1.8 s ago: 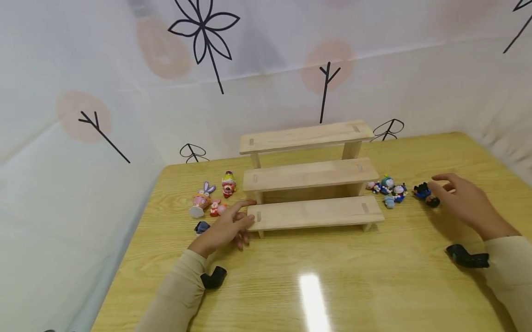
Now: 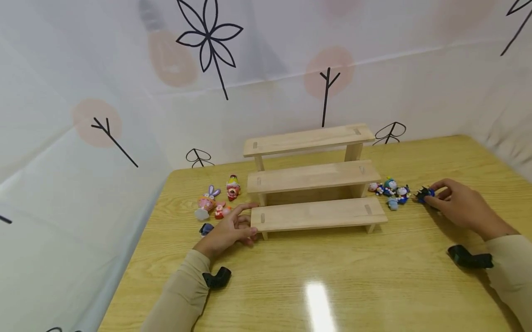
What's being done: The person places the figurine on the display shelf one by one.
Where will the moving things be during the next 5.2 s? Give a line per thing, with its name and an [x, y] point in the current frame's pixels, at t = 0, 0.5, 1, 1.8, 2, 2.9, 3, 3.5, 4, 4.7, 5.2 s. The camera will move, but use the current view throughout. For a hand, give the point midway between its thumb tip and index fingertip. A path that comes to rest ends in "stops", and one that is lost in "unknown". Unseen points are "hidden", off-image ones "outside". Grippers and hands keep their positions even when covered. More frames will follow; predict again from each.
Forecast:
black and blue Lego man figurine: [426, 195] [429, 187] [435, 174] [422, 171] [409, 167] [352, 164] [347, 164] [319, 167] [299, 168] [272, 168] [257, 170]
right hand: [438, 194] [441, 185] [446, 171] [435, 164] [424, 162] [363, 157] [356, 157] [326, 158] [303, 160] [277, 159] [261, 163]

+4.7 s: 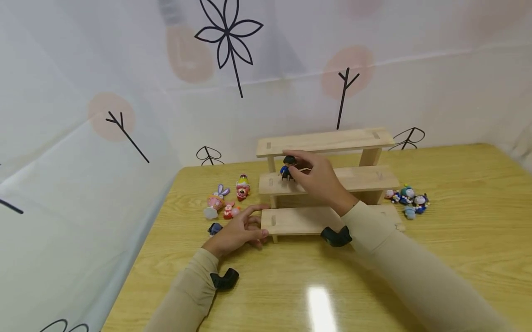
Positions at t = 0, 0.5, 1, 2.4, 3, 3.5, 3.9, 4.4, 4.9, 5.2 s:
black and blue Lego man figurine: [287, 169] [271, 171] [272, 174] stops
right hand: [292, 160] [275, 164] [275, 166] [284, 159] [304, 161] [318, 185] [351, 188] [395, 161] [415, 156] [404, 169]

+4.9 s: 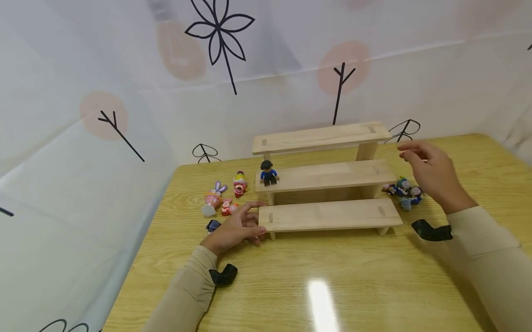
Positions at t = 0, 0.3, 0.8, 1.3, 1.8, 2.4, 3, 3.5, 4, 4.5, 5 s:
Doraemon figurine with pink hat: [389, 188] [389, 188] hidden hidden hidden [396, 169] [406, 151] [416, 140] [410, 136] [396, 141] [366, 147]
right hand: [410, 148] [400, 162] [391, 180] [396, 187] [396, 183] [402, 170] [418, 147] [431, 132] [421, 132] [405, 136] [374, 144]

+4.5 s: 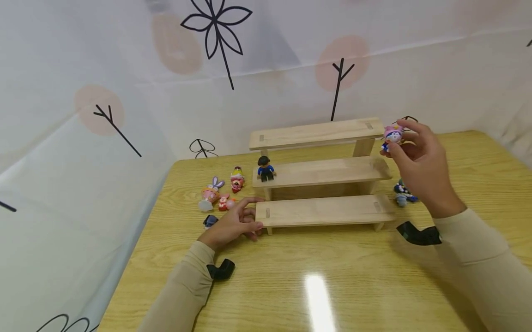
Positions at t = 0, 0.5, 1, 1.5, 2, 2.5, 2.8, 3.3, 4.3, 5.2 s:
Doraemon figurine with pink hat: [392, 137] [362, 144] [330, 152] [310, 161] [297, 162] [291, 166] stops
right hand: [402, 132] [371, 140] [338, 149] [315, 159] [303, 160] [297, 164] [296, 166] [295, 166] [341, 161] [389, 155]

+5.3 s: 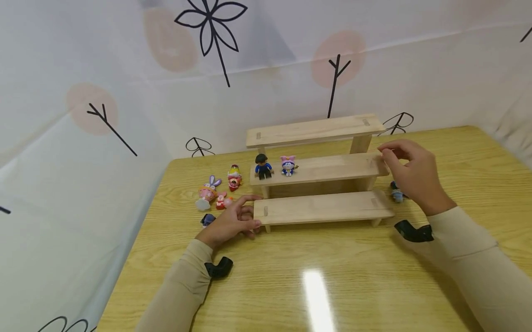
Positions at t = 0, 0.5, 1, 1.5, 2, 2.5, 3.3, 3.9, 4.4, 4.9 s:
Doraemon figurine with teal hat: [401, 180] [401, 180] [401, 180] [401, 180] [397, 178] [393, 179] [399, 157] [404, 142] [401, 138] [367, 144]
right hand: [391, 149] [406, 149] [409, 164] [406, 173] [402, 175] [396, 173] [405, 153] [412, 138] [409, 133] [373, 144]

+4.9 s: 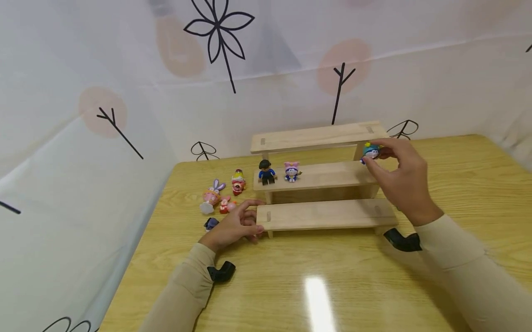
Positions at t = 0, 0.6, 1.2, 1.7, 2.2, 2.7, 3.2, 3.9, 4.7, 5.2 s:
Doraemon figurine with teal hat: [371, 152] [340, 157] [321, 164] [316, 168] stops
right hand: [377, 151] [344, 156] [324, 163] [320, 167] [319, 168] [319, 167] [337, 164] [365, 165] [398, 164] [421, 170]

